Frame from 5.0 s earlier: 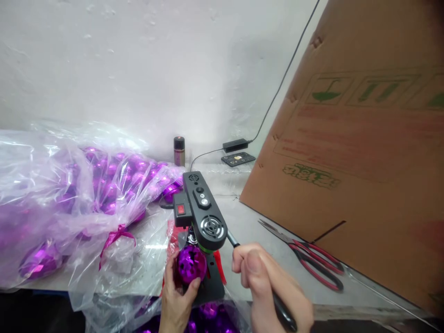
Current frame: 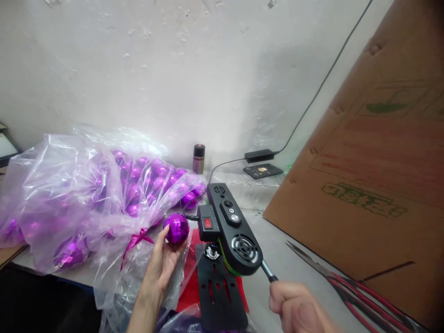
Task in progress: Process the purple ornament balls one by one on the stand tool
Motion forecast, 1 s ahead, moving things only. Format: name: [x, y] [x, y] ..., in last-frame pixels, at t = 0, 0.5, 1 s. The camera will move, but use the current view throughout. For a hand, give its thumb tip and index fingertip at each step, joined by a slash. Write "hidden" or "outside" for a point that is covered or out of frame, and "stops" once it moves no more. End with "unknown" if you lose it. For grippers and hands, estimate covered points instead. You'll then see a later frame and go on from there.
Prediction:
purple faceted ornament ball: [176, 229] [177, 268] [184, 278]
left hand: [169, 226]/[173, 221] [166, 260]/[173, 258] [187, 277]/[173, 258]

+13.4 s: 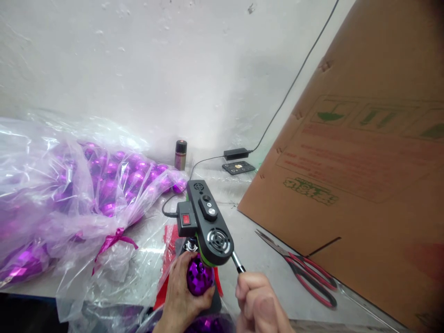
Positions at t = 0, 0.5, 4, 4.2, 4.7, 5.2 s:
purple faceted ornament ball: hidden hidden [155, 242] [163, 256] [187, 268] [187, 271]
drill press lever with black grip: [250, 288] [250, 289] hidden [266, 293] [266, 296] [267, 297]
left hand: [200, 282]/[195, 255] [204, 282]/[194, 254] [153, 231]/[158, 232] [146, 246]/[163, 244] [187, 277]/[174, 252] [187, 279]/[174, 254]

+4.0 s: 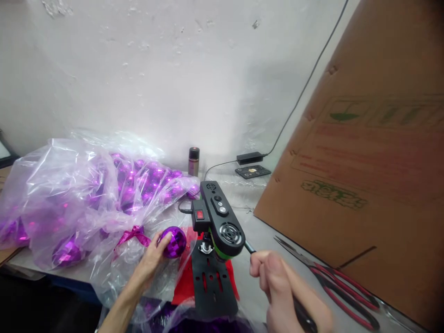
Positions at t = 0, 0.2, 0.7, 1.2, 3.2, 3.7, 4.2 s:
purple faceted ornament ball: [173, 242] [180, 255] [203, 271] [204, 274] [214, 277] stops
drill press lever with black grip: hidden [275, 282] [276, 285] [277, 286] hidden hidden [265, 284]
left hand: [171, 231]/[175, 233] [165, 244]/[180, 245] [203, 280]/[190, 254] [203, 281]/[191, 256] [215, 290]/[207, 256] [217, 291]/[209, 258] [218, 292]/[210, 257]

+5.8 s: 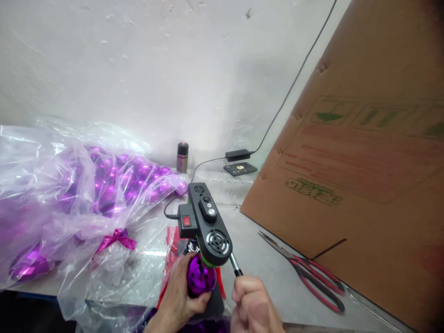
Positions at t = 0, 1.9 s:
left hand: [201, 285]/[197, 253] [155, 196]/[152, 185]

